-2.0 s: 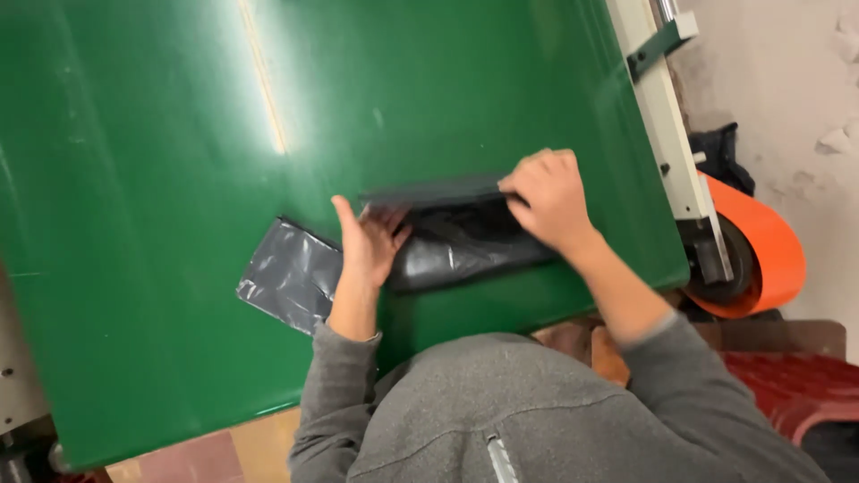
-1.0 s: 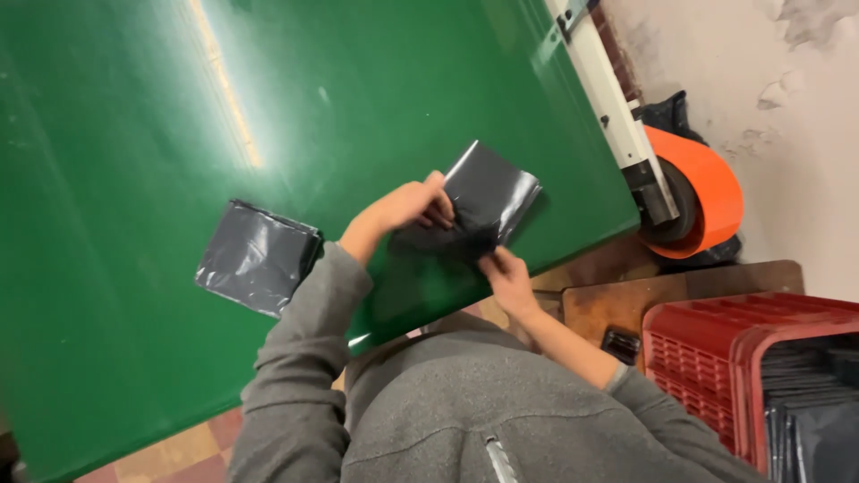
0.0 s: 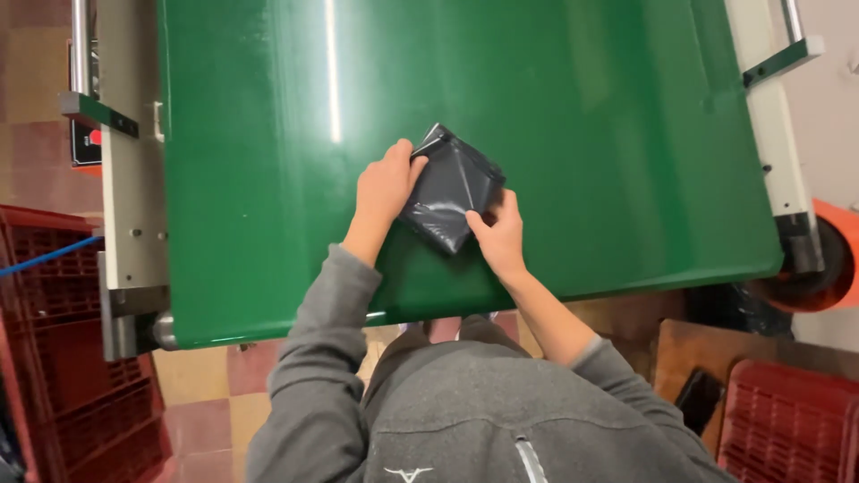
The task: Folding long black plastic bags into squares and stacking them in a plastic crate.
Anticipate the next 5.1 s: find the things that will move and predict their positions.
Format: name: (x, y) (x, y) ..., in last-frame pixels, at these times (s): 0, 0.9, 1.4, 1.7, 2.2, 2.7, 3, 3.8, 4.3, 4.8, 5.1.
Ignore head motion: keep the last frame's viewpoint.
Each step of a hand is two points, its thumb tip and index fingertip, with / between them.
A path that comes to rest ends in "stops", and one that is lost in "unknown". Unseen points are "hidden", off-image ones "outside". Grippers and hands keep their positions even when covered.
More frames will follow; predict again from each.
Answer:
black plastic bag: (436, 225) (594, 275) outside outside hidden hidden hidden hidden hidden hidden hidden
black plastic bag: (454, 185) (599, 278) outside outside hidden hidden hidden hidden hidden hidden hidden
black plastic bag: hidden hidden hidden hidden (471, 72) (320, 134) (307, 124) (404, 130) (417, 104) (405, 104) (392, 145)
left hand: (428, 162)/(409, 159) (591, 265)/(609, 248) (716, 396)/(738, 385) (695, 396)/(711, 379) (634, 385)/(641, 362) (411, 257)/(377, 208) (401, 240)/(390, 221) (340, 218)/(335, 214) (326, 59)/(312, 56) (345, 84)/(375, 99) (278, 138)/(326, 139)
right hand: (468, 213)/(487, 189) (604, 289)/(647, 254) outside outside outside (461, 217)/(455, 200) (429, 194)/(423, 168) (489, 219)/(492, 205) (445, 51)/(453, 31) (434, 58)/(432, 43) (452, 183)/(446, 174)

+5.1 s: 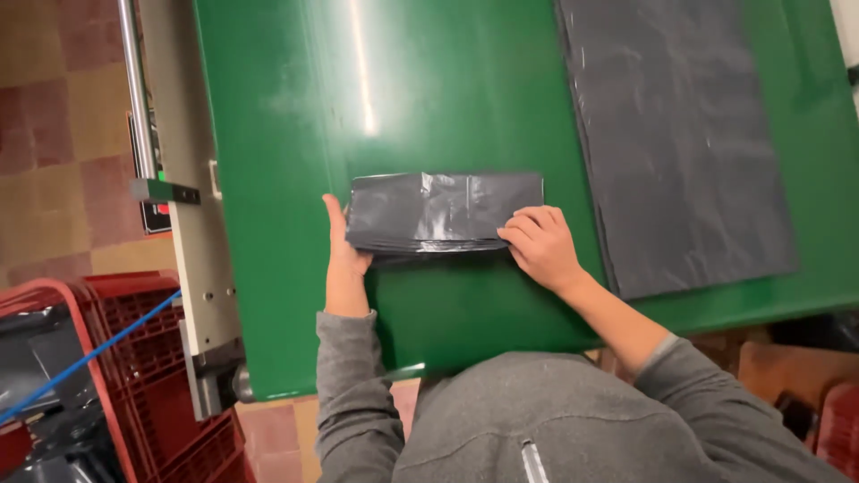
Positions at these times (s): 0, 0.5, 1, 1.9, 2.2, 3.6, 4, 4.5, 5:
black plastic bag: (446, 212) (457, 230) (500, 244) (483, 226) stops
black plastic bag: (678, 127) (678, 127) (678, 127) (726, 118) (739, 142) (684, 186) (701, 192) (707, 203) (683, 223)
left hand: (325, 198)/(371, 189) (386, 274)/(383, 273) (451, 224)/(455, 232) (647, 273)/(649, 263) (658, 295)/(647, 289) (534, 185)/(573, 179) (611, 251)/(604, 244) (667, 185)/(638, 186) (628, 244)/(622, 230)
right hand: (509, 239)/(503, 233) (470, 284)/(457, 253) (518, 261)/(504, 255) (690, 290)/(710, 239) (767, 289)/(766, 279) (750, 213)/(753, 203) (690, 254)/(682, 229) (716, 233)/(708, 228) (682, 229)/(702, 204)

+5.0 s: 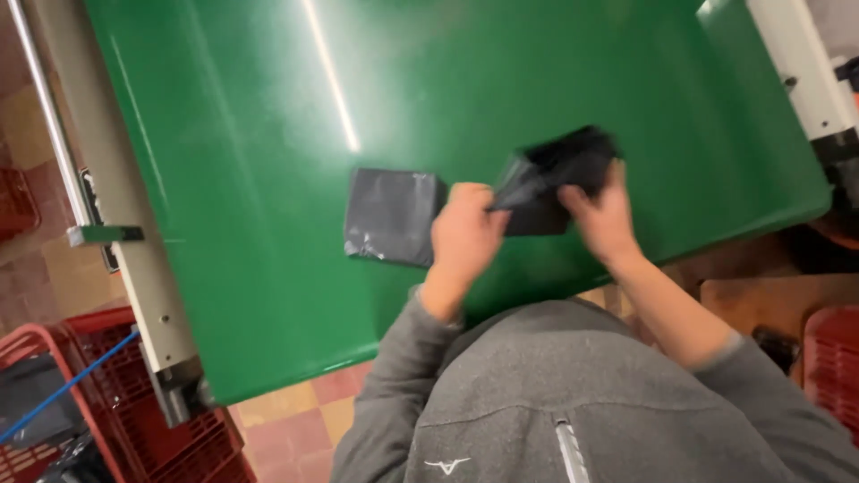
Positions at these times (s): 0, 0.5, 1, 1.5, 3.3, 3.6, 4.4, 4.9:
black plastic bag: (392, 216) (468, 185) (434, 227) outside hidden hidden hidden hidden
black plastic bag: (553, 181) (472, 175) (433, 221) outside hidden hidden hidden hidden
black plastic bag: hidden hidden hidden hidden (571, 199) (571, 199) (257, 272) (293, 299)
left hand: (505, 211)/(491, 198) (449, 165)/(422, 147) (428, 207)/(413, 185) outside outside (535, 402)/(530, 374) (393, 295)/(381, 291) (356, 388)/(354, 382)
right hand: (563, 187)/(583, 159) (501, 192)/(537, 156) (460, 255)/(505, 219) outside outside (613, 409)/(582, 381) (411, 273)/(393, 243) (479, 321)/(457, 314)

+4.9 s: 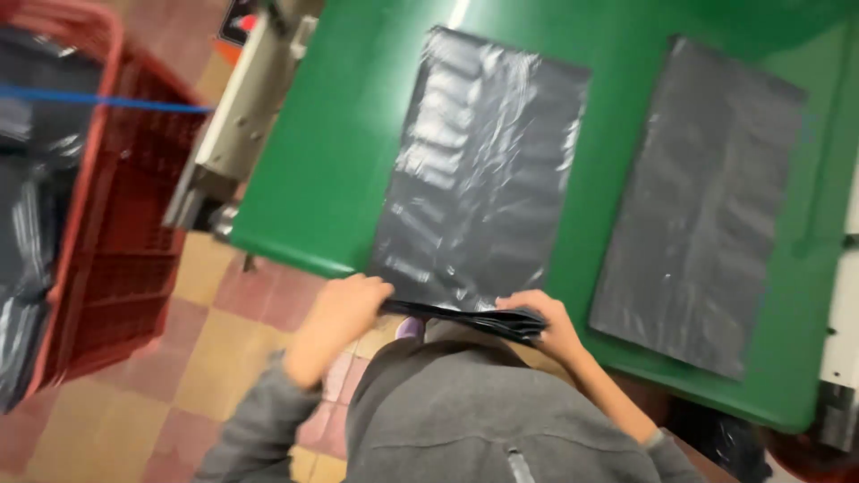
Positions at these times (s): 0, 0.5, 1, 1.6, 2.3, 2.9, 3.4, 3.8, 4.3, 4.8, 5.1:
black plastic bag: (481, 181) (499, 120) (488, 112) (463, 167) (511, 201) stops
black plastic bag: (701, 208) (701, 208) (701, 208) (701, 208) (701, 208) (696, 217) (680, 227) (641, 220) (635, 213) (645, 258) (646, 264)
left hand: (388, 303)/(388, 296) (436, 48)/(425, 37) (468, 102)/(471, 105) (409, 197)/(408, 161) (492, 180)/(475, 175) (598, 338)/(624, 309) (636, 335)/(629, 327) (630, 149)/(622, 151) (636, 181)/(648, 139) (613, 213)/(593, 196) (601, 290)/(621, 268)
right hand: (522, 320)/(510, 302) (561, 102)/(572, 91) (542, 94)/(548, 74) (504, 237)/(504, 206) (526, 240)/(524, 240) (619, 335)/(656, 309) (728, 383)/(728, 367) (756, 199)/(762, 189) (702, 176)/(709, 157) (696, 302)/(702, 294) (688, 317)/(693, 308)

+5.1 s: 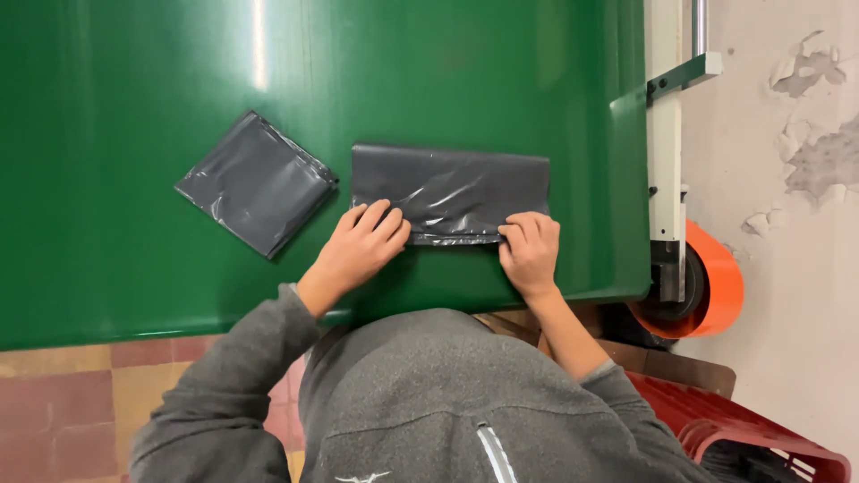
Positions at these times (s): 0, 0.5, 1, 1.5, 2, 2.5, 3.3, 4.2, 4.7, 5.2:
black plastic bag: (255, 184) (255, 184) (255, 184) (255, 184) (277, 185) (467, 411) outside hidden hidden hidden
black plastic bag: (451, 195) (482, 216) (514, 216) (313, 168) (284, 179) (460, 382) outside hidden hidden hidden
left hand: (398, 247)/(403, 218) (463, 231)/(455, 229) (482, 194)/(470, 177) (262, 170)/(234, 156) (270, 157)/(242, 141) (464, 379)/(484, 378) (500, 418)/(515, 397) (340, 412)/(343, 386) (181, 377)/(172, 358) (178, 321)/(153, 290)
right hand: (505, 238)/(502, 229) (465, 271)/(461, 250) (515, 250)/(514, 242) (333, 210)/(357, 176) (295, 210)/(345, 162) (480, 418)/(514, 404) outside (423, 391)/(429, 379) (283, 303)/(280, 288) (302, 238)/(308, 221)

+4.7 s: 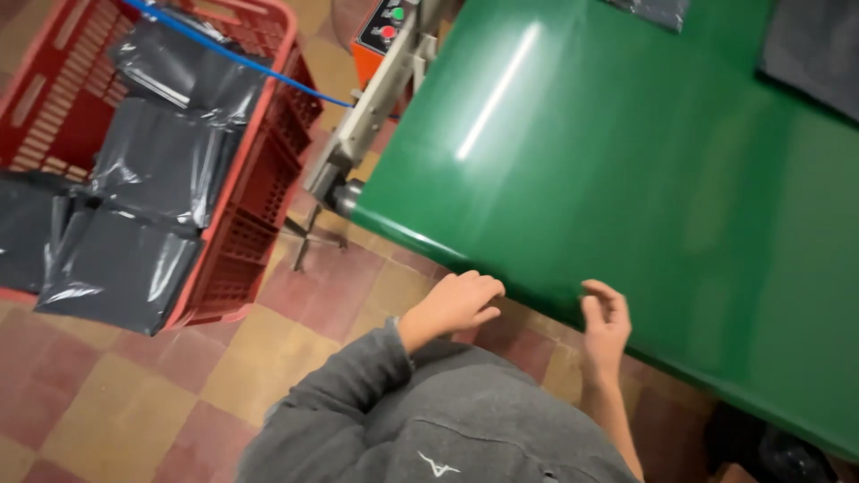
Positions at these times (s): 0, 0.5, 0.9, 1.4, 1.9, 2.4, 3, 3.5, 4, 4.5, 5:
black plastic bag: (651, 11) (651, 11) (553, 128) (564, 141) (620, 144) (600, 146) (605, 150) (602, 175) (601, 211) (608, 201) (608, 201)
black plastic bag: (815, 51) (815, 51) (815, 51) (815, 51) (815, 51) (815, 51) (815, 51) (815, 51) (815, 51) outside outside
left hand: (496, 312)/(497, 294) (537, 268)/(540, 238) (554, 269)/(564, 209) (549, 271)/(555, 251) (551, 136)/(550, 127) (575, 65)/(566, 52) (509, 89)/(546, 118) (520, 209)/(519, 205) (575, 187)/(558, 180) (668, 354)/(712, 322) (710, 336)/(720, 331)
right hand: (587, 297)/(591, 284) (652, 254)/(650, 246) (636, 223)/(622, 211) (576, 261)/(584, 230) (658, 237)/(668, 219) (660, 120)/(686, 92) (653, 200)/(655, 184) (559, 230)/(568, 197) (599, 241)/(592, 240) (689, 357)/(740, 332) (792, 408)/(807, 395)

